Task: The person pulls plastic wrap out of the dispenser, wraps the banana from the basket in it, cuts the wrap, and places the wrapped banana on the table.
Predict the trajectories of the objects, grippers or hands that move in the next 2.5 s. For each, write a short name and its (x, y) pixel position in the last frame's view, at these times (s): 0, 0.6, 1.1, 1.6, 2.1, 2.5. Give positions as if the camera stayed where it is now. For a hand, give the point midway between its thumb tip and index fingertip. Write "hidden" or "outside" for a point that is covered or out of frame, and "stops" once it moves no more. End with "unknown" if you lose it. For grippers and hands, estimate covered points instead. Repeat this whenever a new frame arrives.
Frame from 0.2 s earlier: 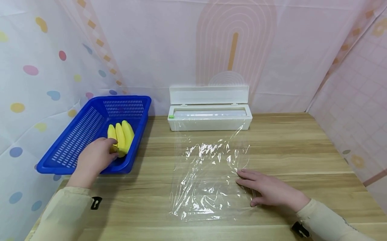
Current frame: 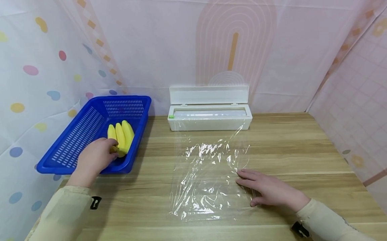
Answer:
yellow banana bunch: (121, 137) (123, 139) (121, 131) (119, 120) (122, 110) (139, 112)
left hand: (111, 149) (107, 149) (99, 142) (92, 133) (91, 127) (105, 127)

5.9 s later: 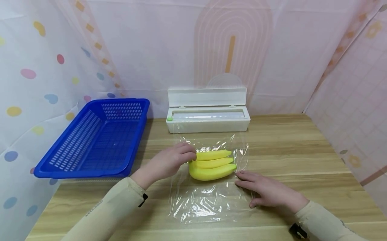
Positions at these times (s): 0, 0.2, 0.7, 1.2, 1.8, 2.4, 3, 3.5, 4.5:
left hand: (180, 157) (180, 157) (181, 155) (181, 155) (181, 154) (184, 154) (185, 154) (183, 156) (166, 161)

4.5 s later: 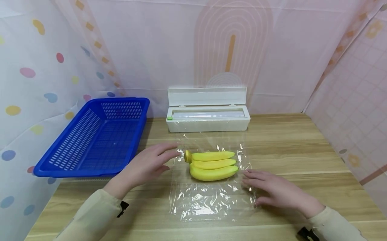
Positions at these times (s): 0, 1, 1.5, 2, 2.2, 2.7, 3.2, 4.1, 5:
left hand: (166, 160) (166, 196) (167, 216) (166, 217) (166, 216) (164, 214) (163, 215) (164, 214) (164, 204)
right hand: (238, 192) (245, 199) (245, 204) (245, 207) (245, 207) (246, 207) (247, 209) (247, 206) (247, 204)

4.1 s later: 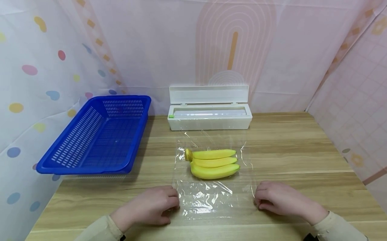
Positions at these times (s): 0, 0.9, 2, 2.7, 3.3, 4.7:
clear plastic wrap sheet: (214, 181) (214, 178) (214, 164) (214, 159) (213, 156) (212, 154)
left hand: (165, 212) (165, 202) (163, 175) (165, 162) (169, 151) (169, 147)
right hand: (249, 205) (248, 202) (251, 177) (250, 170) (248, 166) (241, 162)

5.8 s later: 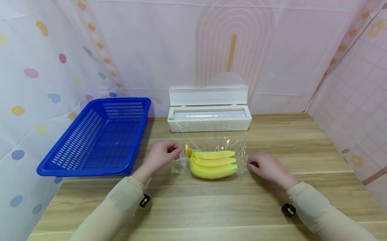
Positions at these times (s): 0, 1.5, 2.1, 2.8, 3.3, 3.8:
left hand: (172, 152) (160, 149) (164, 148) (188, 169) (188, 170) (187, 166)
right hand: (239, 166) (245, 162) (239, 159) (226, 168) (220, 172) (219, 172)

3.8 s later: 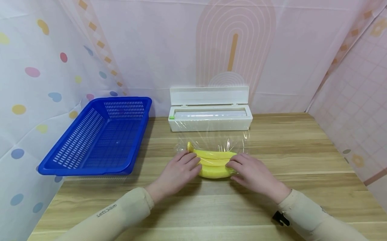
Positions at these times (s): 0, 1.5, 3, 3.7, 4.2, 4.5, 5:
yellow banana bunch: (214, 163) (214, 162) (215, 153) (214, 147) (213, 144) (213, 142) (214, 138)
clear plastic wrap sheet: (213, 154) (214, 153) (214, 146) (213, 141) (213, 139) (213, 138) (214, 136)
left hand: (188, 166) (188, 163) (192, 155) (193, 146) (192, 139) (193, 136) (194, 129)
right hand: (220, 171) (220, 166) (221, 151) (220, 140) (220, 133) (220, 132) (222, 128)

